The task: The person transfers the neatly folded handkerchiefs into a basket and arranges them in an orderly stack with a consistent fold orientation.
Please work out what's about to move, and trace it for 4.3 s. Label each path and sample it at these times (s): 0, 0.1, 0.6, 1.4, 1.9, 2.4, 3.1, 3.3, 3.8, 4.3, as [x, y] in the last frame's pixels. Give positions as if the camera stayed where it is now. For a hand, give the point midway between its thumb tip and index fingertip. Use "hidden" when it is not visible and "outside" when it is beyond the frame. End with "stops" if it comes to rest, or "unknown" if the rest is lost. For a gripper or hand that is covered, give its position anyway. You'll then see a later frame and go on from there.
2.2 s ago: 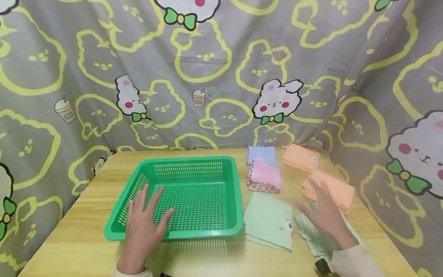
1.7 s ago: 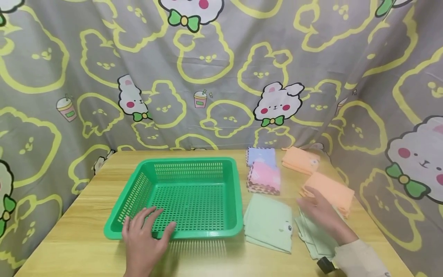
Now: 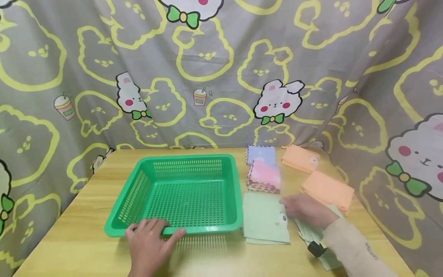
light green folded handkerchief with cartoon face: [266, 219] [266, 215] [268, 208] [266, 205] [271, 196] [278, 191] [280, 185] [280, 183] [279, 179] [277, 176]
right hand: [283, 205] [282, 203] [284, 197] [278, 195] [284, 186] [288, 177] [291, 170] [292, 168] [291, 164] [289, 161]

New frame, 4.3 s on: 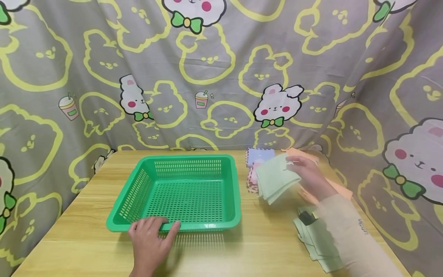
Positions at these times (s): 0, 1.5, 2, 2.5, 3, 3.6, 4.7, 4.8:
light green folded handkerchief with cartoon face: [277, 178] [273, 173] [271, 172] [269, 171] [267, 170] [262, 167] [250, 161] [248, 161]
right hand: [288, 163] [283, 159] [283, 158] [281, 156] [279, 155] [274, 152] [261, 147] [259, 146]

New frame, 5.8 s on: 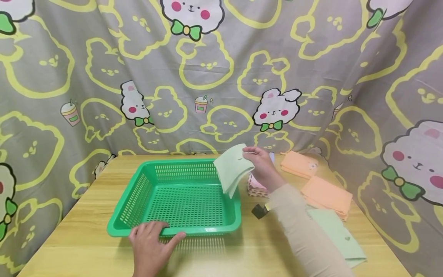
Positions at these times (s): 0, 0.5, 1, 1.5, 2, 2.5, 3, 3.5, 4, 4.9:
light green folded handkerchief with cartoon face: [232, 167] [226, 168] [221, 169] [215, 171] [211, 173] [207, 174] [202, 178] [198, 181] [194, 182] [184, 185]
right hand: [243, 153] [236, 153] [231, 155] [224, 157] [219, 158] [214, 160] [208, 163] [203, 168] [197, 171] [189, 178]

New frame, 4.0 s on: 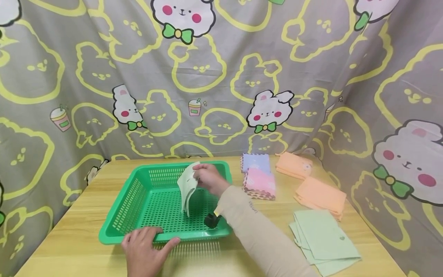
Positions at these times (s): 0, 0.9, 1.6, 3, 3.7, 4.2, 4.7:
light green folded handkerchief with cartoon face: [188, 185] [178, 189] [182, 201] [189, 202] stops
right hand: [191, 174] [183, 182] [193, 180] [198, 182] [199, 181] [198, 180] [201, 177]

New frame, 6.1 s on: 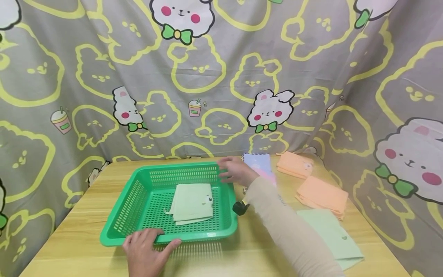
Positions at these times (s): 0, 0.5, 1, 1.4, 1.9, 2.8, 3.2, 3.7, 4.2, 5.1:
pink folded handkerchief with scalloped trim: [268, 177] [268, 177] [268, 177] [268, 177] [268, 177] [268, 177] [255, 183] [254, 184] [255, 184] [257, 182]
right hand: [217, 163] [232, 160] [246, 162] [255, 164] [265, 166] [274, 179] [274, 176] [273, 176] [272, 174] [268, 178]

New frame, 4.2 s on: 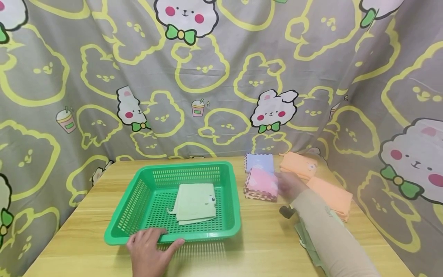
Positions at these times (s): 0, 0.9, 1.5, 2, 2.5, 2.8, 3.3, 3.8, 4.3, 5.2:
pink folded handkerchief with scalloped trim: [262, 185] [261, 183] [260, 180] [259, 180] [259, 178] [259, 177] [258, 172] [255, 167] [253, 163] [247, 157]
right hand: [275, 174] [271, 178] [272, 175] [269, 170] [269, 167] [269, 164] [267, 160] [265, 155] [263, 150] [256, 144]

